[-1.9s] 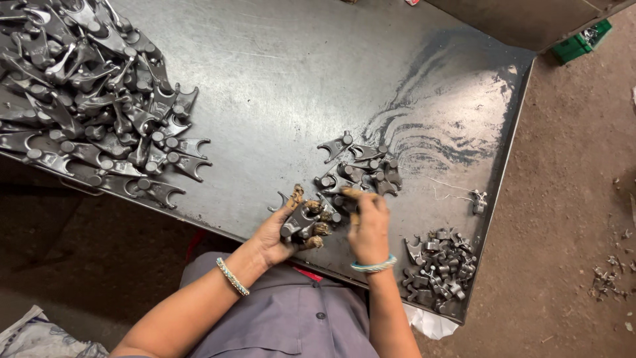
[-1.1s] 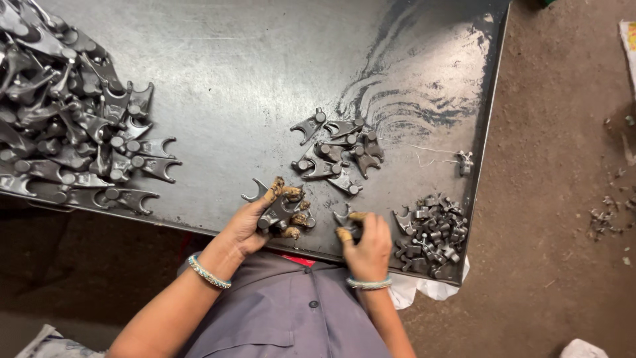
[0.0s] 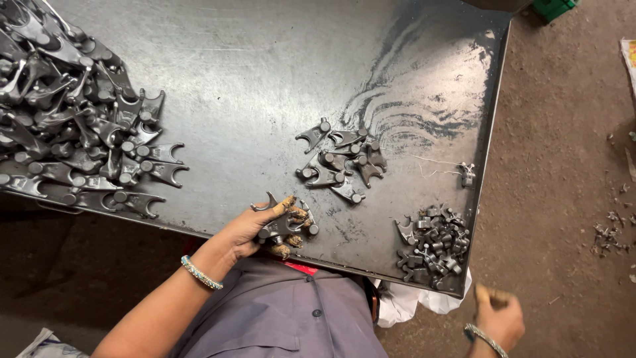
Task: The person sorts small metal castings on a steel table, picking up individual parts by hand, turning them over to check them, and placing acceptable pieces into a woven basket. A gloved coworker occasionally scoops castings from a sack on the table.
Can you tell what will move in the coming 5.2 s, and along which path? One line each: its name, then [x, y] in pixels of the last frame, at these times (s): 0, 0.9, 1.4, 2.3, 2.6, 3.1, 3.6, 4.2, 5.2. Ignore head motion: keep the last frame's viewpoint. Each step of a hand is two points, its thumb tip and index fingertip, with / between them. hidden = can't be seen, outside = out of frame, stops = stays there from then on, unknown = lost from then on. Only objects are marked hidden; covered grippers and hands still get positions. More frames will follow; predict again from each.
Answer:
bunch of fork-shaped metal castings: [277, 224] [299, 210] [294, 212] [301, 212] [305, 208] [283, 199] [286, 205] [262, 195] [282, 205]
fork-shaped metal casting: [347, 191] [380, 201] [381, 203] [369, 202] [309, 198] [286, 195] [290, 202] [265, 190] hidden
fork-shaped metal casting: [308, 223] [308, 223] [308, 223] [308, 223] [308, 223] [332, 197] [354, 207] [551, 292] hidden
fork-shaped metal casting: [369, 172] [369, 172] [369, 172] [369, 172] [369, 172] [369, 172] [369, 172] [369, 172] [360, 201]
left hand: [282, 204]/[294, 210] [306, 190]/[321, 199] [299, 193]/[312, 199] [301, 193]/[313, 194] [295, 185]/[319, 190] [270, 178]/[292, 178] [276, 184]/[298, 185] [251, 175]/[272, 173] [271, 182]/[294, 187]
right hand: [477, 286]/[488, 292] [392, 207]/[396, 204] [404, 213]/[392, 207] [381, 210]/[382, 208] [342, 206]/[347, 199] [339, 214]/[355, 198] [359, 225]/[382, 207] [535, 288]/[552, 286] [353, 214]/[363, 190]

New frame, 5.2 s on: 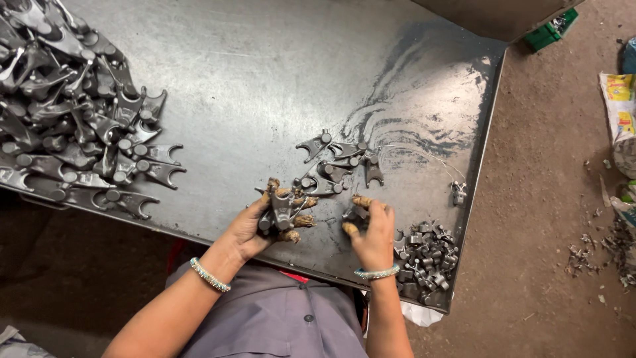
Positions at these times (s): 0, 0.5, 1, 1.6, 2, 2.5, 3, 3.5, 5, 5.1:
bunch of fork-shaped metal castings: [277, 214] [289, 218] [296, 223] [258, 213] [263, 213] [268, 214] [274, 217] [289, 217] [290, 224] [289, 228]
fork-shaped metal casting: [356, 215] [353, 228] [351, 232] [452, 348] hidden hidden hidden hidden hidden hidden
fork-shaped metal casting: [325, 186] [325, 186] [325, 186] [325, 186] [325, 186] [327, 212] [354, 220] [313, 211] hidden hidden
fork-shaped metal casting: [333, 172] [333, 172] [333, 172] [333, 172] [333, 172] [333, 172] [333, 172] [333, 172] [313, 218] [294, 223]
left hand: [269, 191]/[291, 196] [280, 196]/[301, 199] [290, 203]/[310, 207] [248, 193]/[272, 195] [255, 191]/[275, 190] [258, 193]/[280, 196] [265, 195]/[286, 200] [279, 197]/[300, 198] [275, 202]/[310, 200] [275, 200]/[312, 206]
right hand: [348, 227]/[359, 204] [376, 236]/[386, 214] [373, 236]/[379, 213] [462, 343]/[474, 347] [389, 241]/[400, 230] [325, 225]/[344, 210] [373, 228]/[363, 223] [324, 229]/[335, 221] [330, 224]/[330, 198] [319, 221]/[322, 202]

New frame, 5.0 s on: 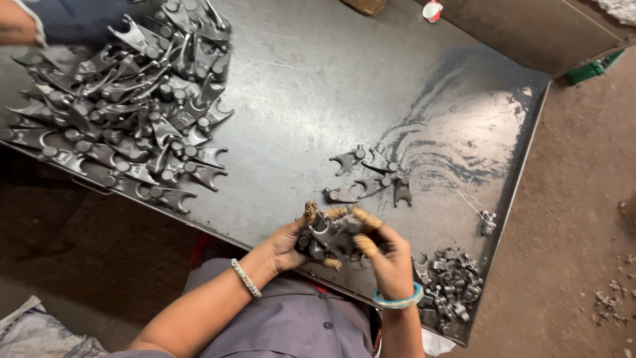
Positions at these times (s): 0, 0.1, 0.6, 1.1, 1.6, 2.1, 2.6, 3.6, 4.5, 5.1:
bunch of fork-shaped metal castings: [318, 237] [317, 240] [296, 234] [311, 236] [322, 237] [322, 229] [323, 222] [316, 231] [309, 233] [301, 232]
fork-shaped metal casting: [343, 235] [323, 236] [300, 229] [315, 233] hidden hidden hidden hidden hidden hidden
fork-shaped metal casting: [343, 194] [343, 194] [348, 198] [378, 227] [333, 230] hidden hidden hidden hidden hidden
fork-shaped metal casting: [373, 186] [373, 186] [373, 186] [373, 186] [373, 186] [375, 188] [350, 206] [377, 223] [467, 293] hidden
left hand: [308, 214]/[339, 216] [307, 212]/[340, 221] [281, 210]/[314, 212] [296, 213]/[325, 214] [321, 212]/[342, 215] [315, 205]/[332, 209] [315, 195]/[327, 199] [310, 206]/[323, 209] [304, 210]/[320, 213] [295, 207]/[311, 210]
right hand: [358, 242]/[361, 217] [348, 238]/[352, 219] [342, 209]/[347, 189] [396, 237]/[396, 205] [329, 241]/[343, 229] [392, 198]/[393, 174] [366, 239]/[374, 223] [388, 233]/[393, 226] [473, 290]/[481, 293] [488, 327]/[501, 333]

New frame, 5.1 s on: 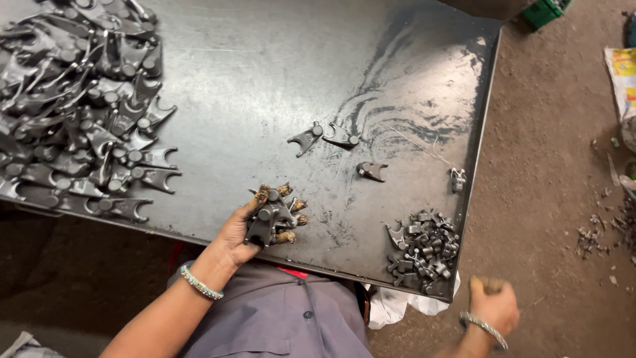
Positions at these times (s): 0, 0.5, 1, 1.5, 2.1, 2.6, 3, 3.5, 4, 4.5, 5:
bunch of fork-shaped metal castings: [270, 219] [276, 221] [282, 223] [285, 223] [292, 222] [289, 210] [286, 215] [290, 219] [292, 219] [288, 213] [275, 210]
fork-shaped metal casting: [372, 171] [372, 171] [357, 209] [364, 209] [340, 218] hidden hidden hidden hidden hidden hidden
fork-shaped metal casting: [341, 138] [341, 138] [341, 138] [341, 138] [341, 138] [344, 135] [348, 172] [369, 196] [359, 204] hidden hidden
fork-shaped metal casting: [306, 138] [306, 138] [306, 138] [306, 138] [306, 138] [306, 138] [306, 138] [306, 138] [306, 138] [306, 138] [319, 148]
left hand: [258, 195]/[277, 195] [263, 200]/[280, 201] [271, 199]/[289, 201] [274, 199]/[293, 201] [279, 201]/[301, 200] [272, 185]/[298, 185] [268, 194]/[301, 194] [274, 196]/[310, 193] [278, 198]/[305, 198] [267, 187]/[297, 189] [256, 187]/[290, 184]
right hand: [473, 279]/[486, 283] [365, 179]/[379, 159] [378, 212]/[383, 186] [383, 206]/[375, 197] [355, 216]/[354, 196] [340, 145]/[354, 118] [345, 183]/[366, 162] [393, 207]/[381, 202] [376, 207]/[371, 208] [322, 165]/[328, 165] [322, 161]/[334, 132]

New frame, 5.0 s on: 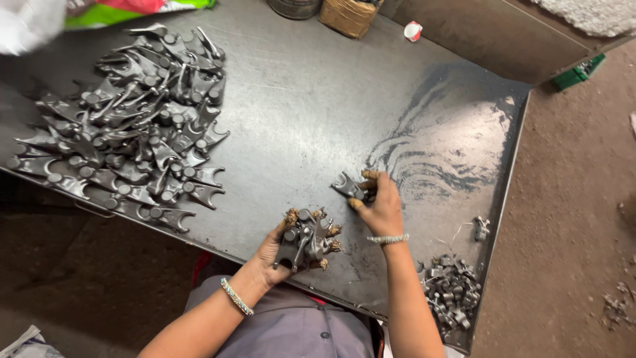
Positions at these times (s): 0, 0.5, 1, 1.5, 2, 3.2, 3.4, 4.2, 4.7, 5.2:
bunch of fork-shaped metal castings: [303, 241] [309, 248] [308, 247] [305, 249] [263, 233] [271, 239] [272, 242] [275, 241] [280, 241] [273, 240]
fork-shaped metal casting: [350, 187] [372, 234] [372, 241] [390, 253] outside hidden hidden hidden hidden hidden
fork-shaped metal casting: hidden hidden [418, 281] [418, 281] [418, 281] [418, 281] [418, 281] [418, 281] [418, 281] [437, 302]
left hand: [289, 217]/[319, 217] [298, 224]/[325, 226] [295, 225]/[320, 230] [292, 226]/[321, 225] [247, 210]/[275, 207] [254, 215]/[281, 213] [256, 221]/[283, 217] [258, 221]/[288, 215] [261, 219]/[293, 217] [258, 216]/[292, 211]
right hand: [352, 199]/[366, 173] [392, 246]/[387, 236] [397, 251]/[384, 247] [415, 266]/[408, 259] outside outside outside [497, 325]/[503, 320] [415, 298]/[426, 283] [426, 298]/[436, 295]

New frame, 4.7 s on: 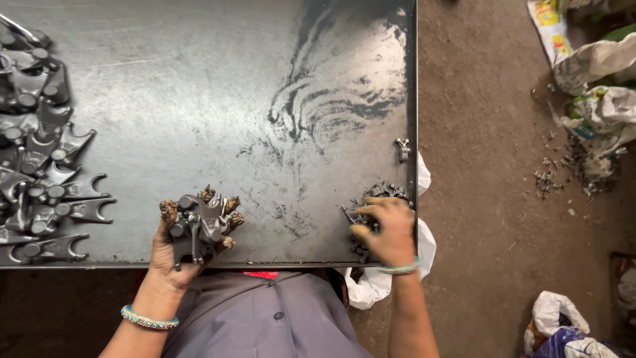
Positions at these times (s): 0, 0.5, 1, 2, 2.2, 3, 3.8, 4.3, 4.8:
bunch of fork-shaped metal castings: [201, 226] [191, 226] [203, 214] [99, 142] [100, 146] [191, 189] [134, 157] [8, 113] [77, 138]
fork-shaped metal casting: [355, 216] [378, 227] [397, 186] hidden hidden hidden hidden hidden hidden
dark wiping rag: hidden hidden outside outside outside outside [209, 88] [113, 198] [307, 64]
left hand: [165, 211]/[210, 196] [159, 209]/[204, 190] [168, 192]/[210, 180] outside outside [160, 174]/[196, 158] [78, 140]/[129, 119] outside outside/[58, 95]
right hand: [355, 231]/[361, 213] [368, 227]/[375, 221] [379, 180]/[391, 174] outside outside outside [216, 111]/[202, 82] [80, 233]/[53, 203] [313, 74]/[301, 48]

